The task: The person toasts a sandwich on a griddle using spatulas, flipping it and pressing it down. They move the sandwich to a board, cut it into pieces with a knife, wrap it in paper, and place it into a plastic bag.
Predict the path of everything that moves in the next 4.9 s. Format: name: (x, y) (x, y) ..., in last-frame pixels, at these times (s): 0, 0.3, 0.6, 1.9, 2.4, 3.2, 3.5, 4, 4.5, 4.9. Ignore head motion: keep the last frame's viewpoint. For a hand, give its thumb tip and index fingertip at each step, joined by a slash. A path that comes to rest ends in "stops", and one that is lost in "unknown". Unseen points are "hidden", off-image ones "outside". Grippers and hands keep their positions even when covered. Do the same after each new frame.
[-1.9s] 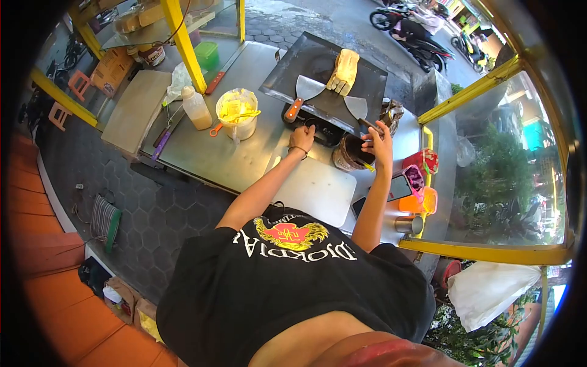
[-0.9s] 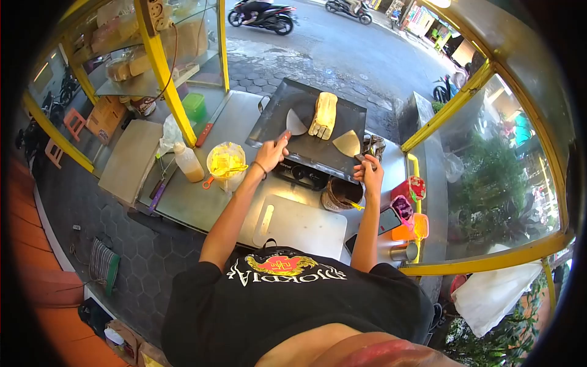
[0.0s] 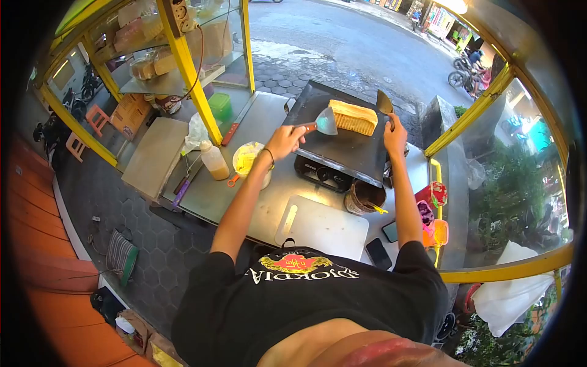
toasted sandwich: (353, 117) (347, 119) (350, 117) (328, 118) (319, 101) (154, 147) stops
metal spatula with orange-brown wooden handle: (319, 124) (323, 123) (334, 119) (308, 106) (291, 93) (121, 150) (117, 153) (308, 151) stops
metal spatula with dark handle: (386, 106) (375, 118) (365, 134) (345, 139) (334, 114) (164, 153) (163, 183) (355, 168) (348, 159) (342, 159)
left hand: (305, 125)/(303, 139) (321, 129)/(315, 141) (337, 129)/(327, 139) (298, 111)/(293, 120) (271, 101)/(270, 109) (105, 157)/(110, 164) (102, 164)/(110, 170) (278, 163)/(289, 171) (266, 206)/(271, 215) (184, 184)/(179, 176)
right hand: (388, 121)/(389, 113) (382, 133)/(382, 123) (366, 150)/(370, 141) (368, 135)/(362, 139) (347, 103)/(342, 105) (163, 140)/(162, 145) (170, 158)/(169, 165) (374, 182)/(369, 179) (362, 184)/(366, 179) (246, 203)/(242, 203)

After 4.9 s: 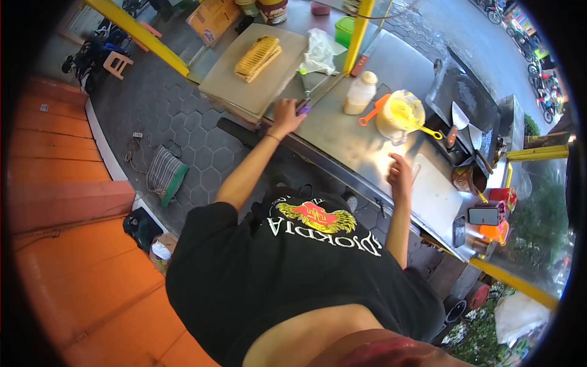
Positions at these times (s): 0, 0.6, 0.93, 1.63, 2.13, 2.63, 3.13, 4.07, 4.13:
toasted sandwich: (259, 59) (259, 59) (259, 59) (247, 44) (238, 37) (231, 33) stops
long knife with purple handle: (316, 96) (311, 97) (282, 106) (251, 72) (257, 69) (254, 72) (258, 73) (245, 104) (245, 104)
two-pronged fork with dark brown handle: (306, 95) (283, 106) (230, 69) (225, 67) (215, 50) (225, 45) (253, 47) stops
left hand: (304, 110)/(298, 98) (271, 123)/(269, 117) (223, 81)/(226, 78) (215, 78)/(220, 66) (198, 56)/(206, 51) (208, 47)/(216, 45) (235, 50)/(243, 47) stops
right hand: (397, 156)/(390, 154) (290, 116)/(287, 115) (284, 116)/(278, 124) (234, 82)/(244, 76) (240, 80)/(251, 76) (240, 80)/(249, 78) (240, 87)/(247, 89) (228, 119)/(234, 120) (225, 124)/(230, 125)

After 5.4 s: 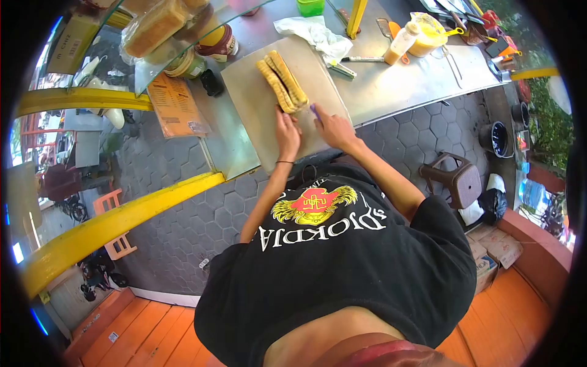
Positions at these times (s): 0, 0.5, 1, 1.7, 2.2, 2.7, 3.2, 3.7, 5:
toasted sandwich: (282, 82) (296, 70) (274, 65) (277, 69) stops
long knife with purple handle: (307, 101) (353, 106) (333, 82) (328, 83) (342, 102) (303, 71) (310, 88) (300, 75) (320, 93)
two-pronged fork with dark brown handle: (280, 106) (289, 71) (259, 112) (194, 105) (256, 24) (277, 28) (277, 28) (274, 29) (264, 29)
left hand: (283, 111)/(277, 103) (295, 92)/(289, 77) (262, 118)/(257, 111) (213, 93)/(208, 88) (271, 9)/(264, 26) (293, 16)/(285, 32) (288, 13)/(281, 28) (287, 14)/(281, 30) (271, 8)/(265, 26)
right hand: (319, 117)/(322, 109) (372, 126)/(362, 124) (358, 99)/(349, 92) (342, 108)/(341, 100) (360, 131)/(360, 120) (310, 88)/(313, 82) (322, 110)/(322, 103) (307, 93)/(310, 88) (334, 126)/(336, 121)

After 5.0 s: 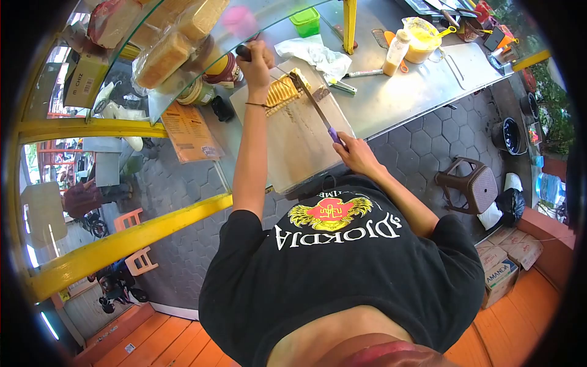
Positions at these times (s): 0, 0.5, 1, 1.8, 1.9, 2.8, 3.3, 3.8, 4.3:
long knife with purple handle: (320, 113) (296, 102) (293, 105) (300, 122) (302, 122) (279, 105) (287, 116) (291, 134) (273, 111)
two-pronged fork with dark brown handle: (258, 59) (260, 64) (258, 67) (251, 70) (245, 72) (248, 75) (248, 79) (223, 89) (238, 90)
left hand: (261, 38)/(258, 56) (271, 49)/(267, 66) (268, 51)/(266, 66) (261, 53)/(257, 68) (251, 52)/(247, 69) (261, 62)/(257, 78) (261, 63)/(257, 79) (228, 66)/(228, 82) (252, 73)/(247, 90)
right hand: (336, 144)/(338, 139) (307, 119)/(307, 111) (301, 121)/(302, 115) (322, 152)/(321, 143) (322, 152)/(321, 147) (290, 121)/(287, 112) (298, 131)/(294, 118) (314, 163)/(311, 154) (285, 124)/(283, 114)

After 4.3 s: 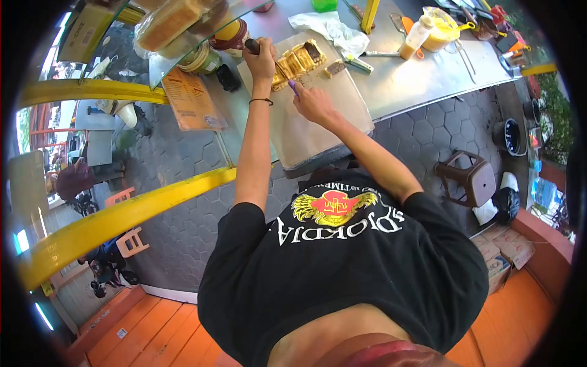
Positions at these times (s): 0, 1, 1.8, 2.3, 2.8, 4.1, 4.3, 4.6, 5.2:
long knife with purple handle: (288, 79) (327, 126) (384, 83) (400, 58) stops
two-pronged fork with dark brown handle: (257, 50) (245, 53) (389, 94) (400, 84) (392, 73) stops
small piece of toast with chocolate spread: (335, 68) (335, 68) (335, 68) (335, 67) (340, 66) (311, 45) (311, 45) (313, 44) hidden
left hand: (272, 36)/(265, 53) (254, 38)/(250, 55) (420, 124)/(414, 114) (333, 75)/(324, 69) (336, 73)/(342, 78) (314, 64)/(293, 43) (310, 62)/(292, 42) (280, 106)/(279, 106) (287, 149)/(272, 148)
right hand: (298, 94)/(297, 84) (343, 158)/(340, 139) (395, 90)/(385, 95) (397, 73)/(402, 82) (355, 70)/(350, 73) (312, 48)/(317, 48) (312, 46)/(314, 43) (322, 47)/(316, 45) (340, 132)/(336, 130)

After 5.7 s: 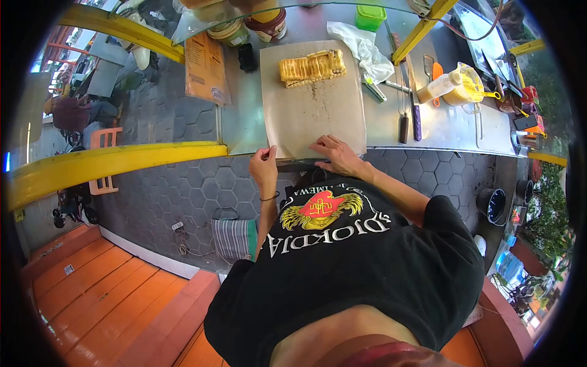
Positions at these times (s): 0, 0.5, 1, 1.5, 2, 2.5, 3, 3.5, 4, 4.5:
sheet of brown wrapping paper: (312, 100) (309, 97) (312, 100) (311, 107) (313, 120) (305, 103) (315, 103) (318, 102) (315, 105) (310, 107)
left hand: (271, 145)/(266, 147) (294, 157)/(287, 136) (273, 99)/(276, 98) (317, 129)/(312, 87) (317, 135)/(315, 97) (299, 100)/(286, 102) (356, 80)/(354, 80) (358, 82)/(355, 79) (358, 86)/(351, 85) (358, 84)/(350, 87)
right hand: (320, 160)/(314, 147) (334, 146)/(331, 143) (331, 135)/(317, 117) (348, 125)/(320, 84) (351, 124)/(327, 96) (341, 75)/(343, 71) (352, 102)/(359, 90) (356, 95)/(361, 89) (358, 90)/(358, 86) (377, 91)/(376, 86)

